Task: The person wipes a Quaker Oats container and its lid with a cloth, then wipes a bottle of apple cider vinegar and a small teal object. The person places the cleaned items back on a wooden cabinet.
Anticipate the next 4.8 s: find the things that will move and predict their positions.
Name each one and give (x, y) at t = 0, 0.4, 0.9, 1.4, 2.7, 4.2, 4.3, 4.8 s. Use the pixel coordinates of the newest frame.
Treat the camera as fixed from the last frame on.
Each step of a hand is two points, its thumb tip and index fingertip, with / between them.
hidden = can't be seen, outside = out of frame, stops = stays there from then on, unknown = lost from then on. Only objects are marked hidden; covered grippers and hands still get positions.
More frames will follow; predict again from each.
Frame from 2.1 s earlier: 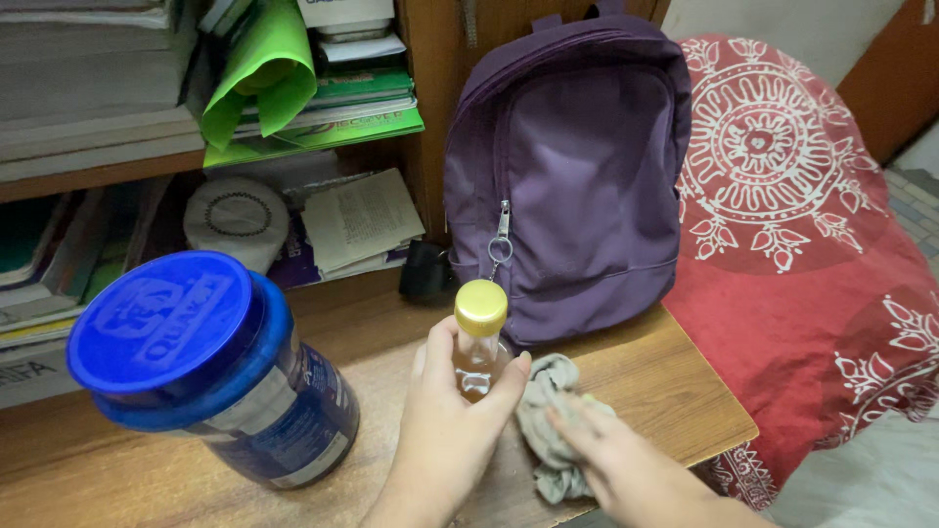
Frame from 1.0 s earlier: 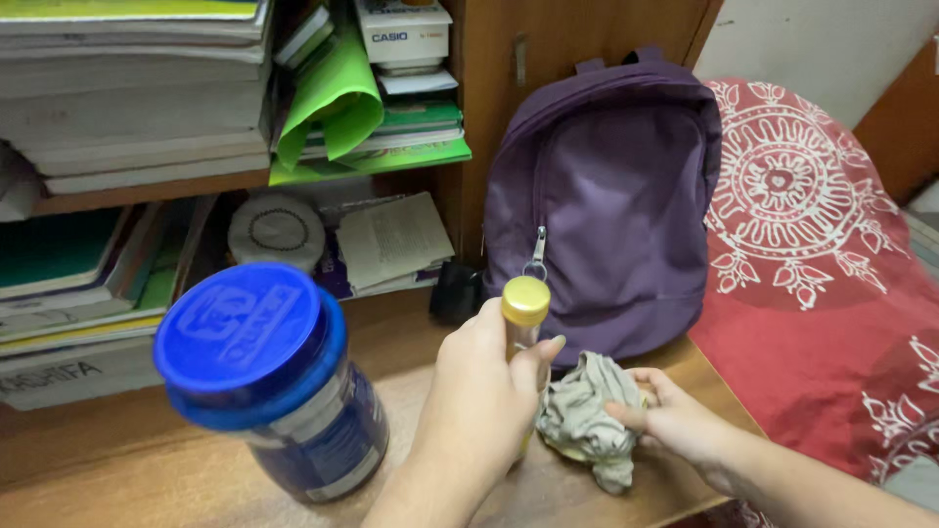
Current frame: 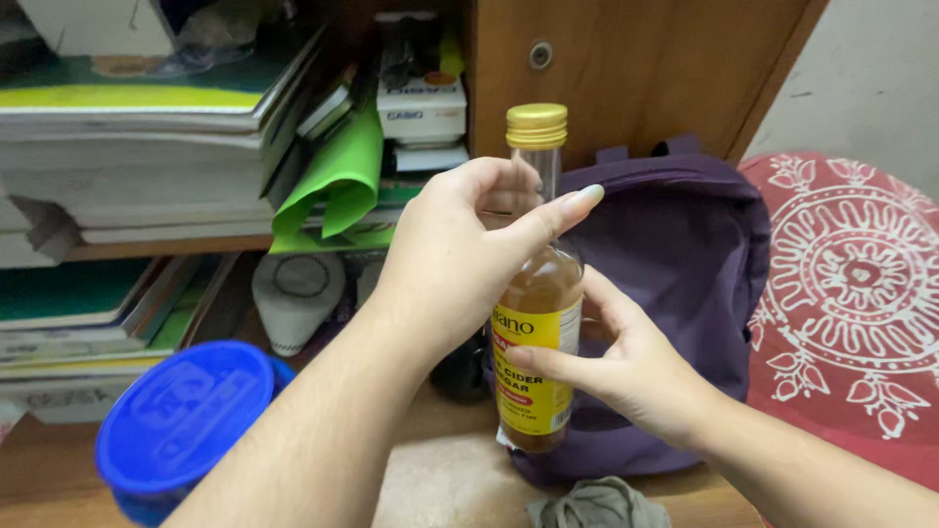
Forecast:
apple cider vinegar bottle: (537, 301) (708, 136) outside outside outside outside outside outside
left hand: (585, 206)/(541, 195) (686, 162)/(647, 149) outside outside outside outside outside outside
right hand: (524, 364)/(529, 276) (628, 247)/(616, 160) (819, 8)/outside outside outside outside outside outside

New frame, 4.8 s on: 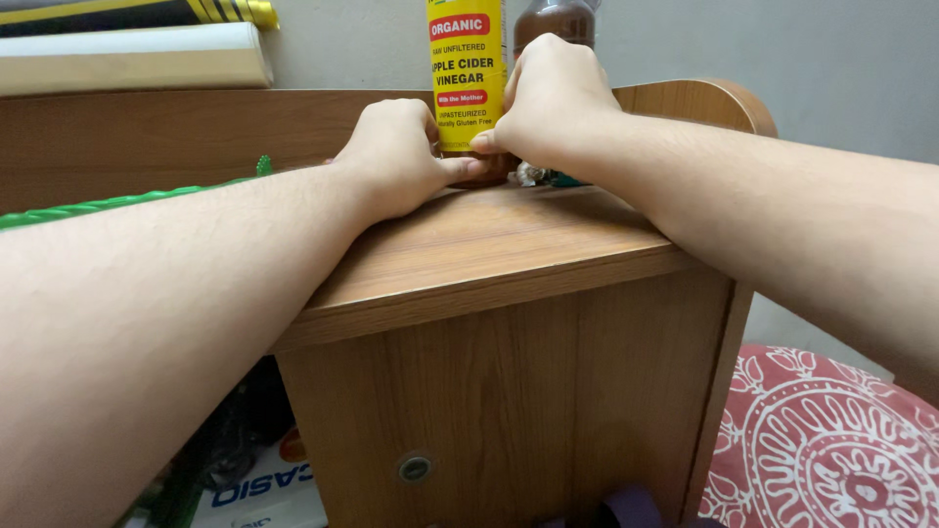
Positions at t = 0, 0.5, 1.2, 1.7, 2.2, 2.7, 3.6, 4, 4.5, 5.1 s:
small teal stapler: (560, 179) (566, 175) (573, 170) (587, 174) (584, 175) (592, 167) (578, 169) (560, 108) (551, 61) (583, 352)
small white garlic bulb: (527, 173) (527, 173) (527, 173) (540, 170) (539, 169) (434, 81) (428, 154) stops
left hand: (481, 173)/(447, 149) (499, 173)/(444, 125) (498, 168)/(450, 150) (535, 186)/(518, 141) (546, 189)/(516, 179) (452, 100)/(419, 106) (416, 121)/(399, 105) (436, 33)/(440, 29) (498, 10)/(506, 46) (521, 310)/(598, 290)
right hand: (482, 148)/(518, 123) (533, 179)/(535, 156) (589, 182)/(596, 161) (607, 174)/(593, 159) (591, 192)/(601, 157) (599, 184)/(614, 155) (593, 182)/(600, 157) (544, 73)/(536, 97) outside/(560, 20) (792, 436)/(611, 362)

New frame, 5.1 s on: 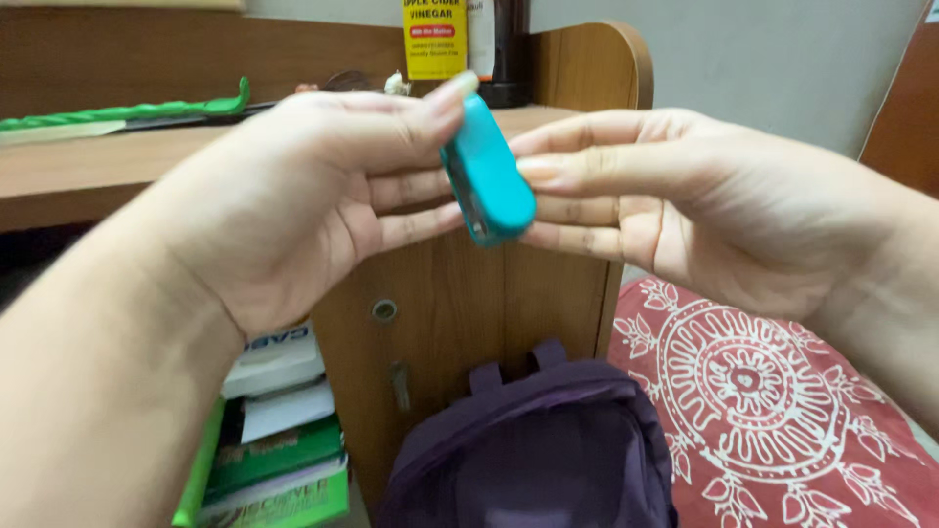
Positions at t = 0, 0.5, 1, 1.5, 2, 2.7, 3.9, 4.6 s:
crumpled grey cloth: hidden hidden outside outside outside outside (449, 410) (427, 38)
small teal stapler: (486, 169) (487, 526) outside outside outside hidden (370, 395) (352, 20)
left hand: (442, 95)/(484, 111) (467, 446)/(503, 477) outside outside outside outside (335, 318)/(385, 331) outside
right hand: (559, 162)/(496, 161) (536, 478)/(533, 489) outside outside outside outside (477, 412)/(412, 407) outside

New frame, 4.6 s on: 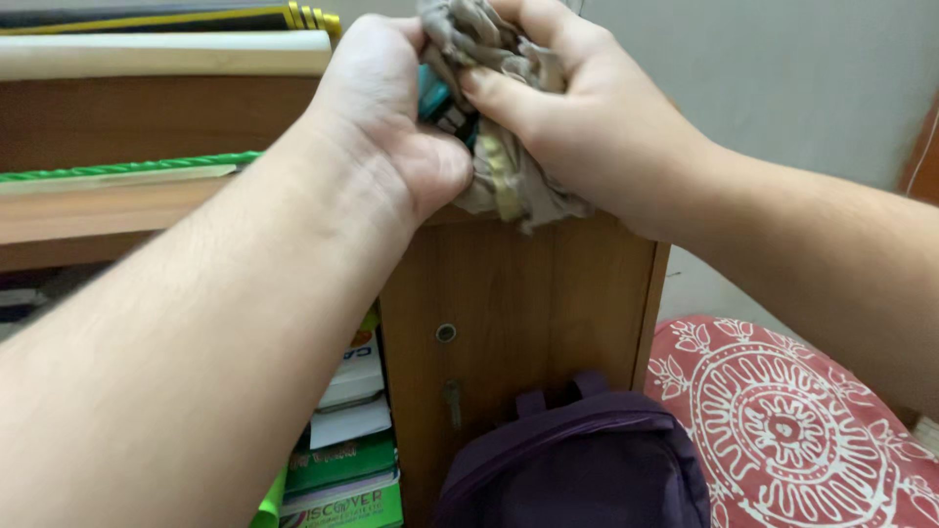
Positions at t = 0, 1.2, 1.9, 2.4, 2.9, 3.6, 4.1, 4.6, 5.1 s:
crumpled grey cloth: (506, 117) (543, 147) (547, 154) (486, 146) (652, 148) (511, 155) (536, 76) (620, 144) (594, 98)
small teal stapler: (442, 100) (327, 127) (345, 130) (347, 134) (341, 134) (356, 139) (354, 143) (345, 133) (365, 133)
left hand: (454, 24)/(510, 11) (327, 73)/(355, 109) (385, 144)/(383, 122) (383, 151)/(380, 132) (366, 152)/(369, 128) (380, 155)/(382, 132) (379, 160)/(381, 136) (368, 146)/(367, 127) (383, 146)/(388, 129)
right hand: (464, 79)/(445, 30) (522, 142)/(518, 142) (534, 160)/(521, 140) (501, 156)/(506, 149) (633, 144)/(619, 135) (531, 164)/(513, 147) (549, 89)/(505, 55) (679, 160)/(614, 135) (608, 113)/(584, 106)

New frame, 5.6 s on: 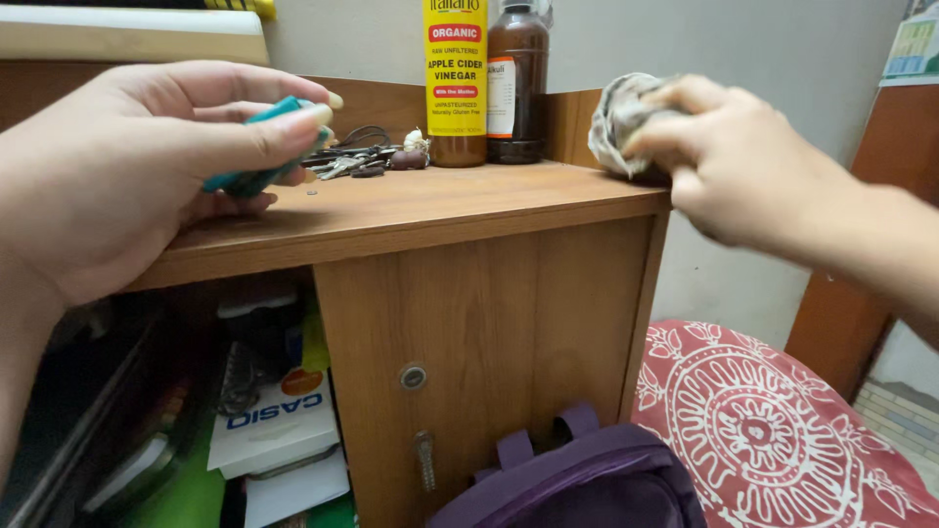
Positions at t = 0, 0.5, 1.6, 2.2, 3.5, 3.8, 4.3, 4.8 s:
crumpled grey cloth: (631, 129) (746, 209) hidden outside outside outside outside hidden
small teal stapler: (271, 147) (302, 193) outside outside outside outside outside outside
left hand: (312, 122)/(319, 115) (328, 101)/(377, 136) outside outside outside outside outside outside/(572, 511)
right hand: (675, 163)/(626, 149) (700, 196)/(669, 192) outside outside outside outside outside outside/(611, 485)

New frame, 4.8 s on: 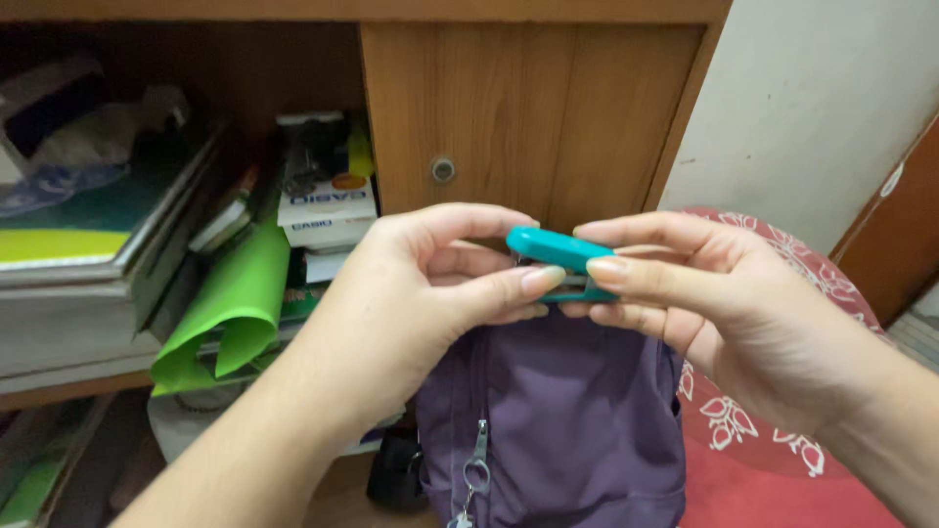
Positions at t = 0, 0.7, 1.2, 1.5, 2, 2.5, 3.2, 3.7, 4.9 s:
small teal stapler: (562, 265) (619, 24) outside outside outside outside outside hidden hidden
left hand: (537, 281)/(541, 236) (590, 62)/outside outside outside outside outside outside outside outside
right hand: (622, 265)/(578, 247) (682, 17)/(641, 12) outside outside outside outside outside outside outside/(104, 505)

